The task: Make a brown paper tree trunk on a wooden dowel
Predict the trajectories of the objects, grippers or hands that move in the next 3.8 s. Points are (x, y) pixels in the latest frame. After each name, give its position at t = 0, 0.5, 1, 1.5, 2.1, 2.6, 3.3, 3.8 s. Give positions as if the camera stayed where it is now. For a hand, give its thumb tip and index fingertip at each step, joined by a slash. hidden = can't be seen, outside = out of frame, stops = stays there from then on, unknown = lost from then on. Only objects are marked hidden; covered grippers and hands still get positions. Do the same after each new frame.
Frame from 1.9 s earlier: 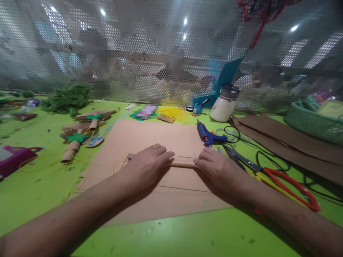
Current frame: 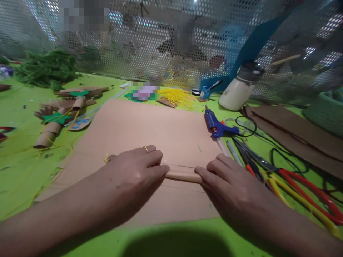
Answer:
rolled brown paper trunk with pleated end and yellow string: (171, 174) (174, 174) (156, 172) (157, 174) (157, 172) (156, 171) (154, 173) hidden
left hand: (158, 175)/(157, 185) (160, 179)/(169, 180) (178, 211)/(190, 188) (193, 222)/(197, 198) (188, 217)/(196, 197) (189, 218)/(196, 196) (185, 211)/(196, 198) unknown
right hand: (208, 183)/(199, 181) (211, 182)/(200, 185) (208, 181)/(202, 188) (210, 181)/(203, 188) (210, 187)/(200, 184) (209, 188)/(203, 188) (227, 135)/(219, 127) (219, 129)/(218, 122)

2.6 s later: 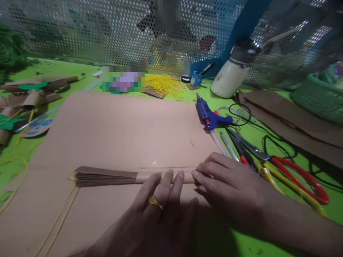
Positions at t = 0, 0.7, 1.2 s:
left hand: (184, 222)/(191, 199) (179, 215)/(190, 201) unknown
right hand: (203, 190)/(197, 190) (220, 127)/(211, 119) (211, 120)/(210, 113)

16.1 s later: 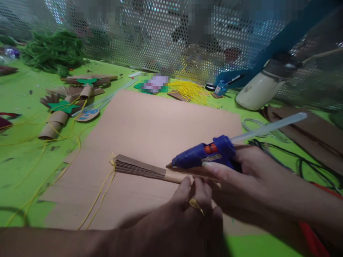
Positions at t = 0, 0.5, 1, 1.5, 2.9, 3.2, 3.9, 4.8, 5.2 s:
rolled brown paper trunk with pleated end and yellow string: (171, 176) (171, 176) (172, 176) (171, 176) (171, 175) (169, 173) (174, 169) (176, 160) (175, 161)
blue hot glue gun: (205, 153) (210, 155) (241, 162) (211, 154) (263, 166) (276, 163) (311, 155) outside outside
left hand: (210, 228)/(215, 200) (209, 226)/(213, 201) (207, 224)/(213, 203) (209, 226)/(213, 203) (205, 231)/(214, 204) (201, 224)/(213, 204) (208, 244)/(229, 203) (233, 234)/(207, 160) unknown
right hand: (206, 166)/(191, 162) (210, 165)/(200, 170) (243, 176)/(228, 167) (213, 167)/(199, 165) (268, 185)/(277, 197) unknown

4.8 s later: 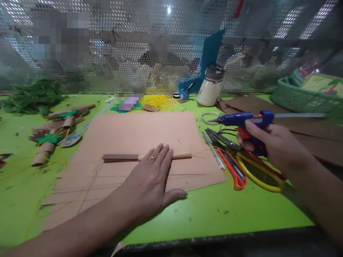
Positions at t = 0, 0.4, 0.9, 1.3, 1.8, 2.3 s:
blue hot glue gun: (248, 121) (255, 116) (234, 129) (217, 126) (196, 117) (183, 118)
right hand: (243, 125)/(242, 139) (249, 122)/(248, 135) (228, 136)/(231, 144) (217, 132)/(213, 129) (201, 121)/(198, 117) (196, 120)/(187, 115)

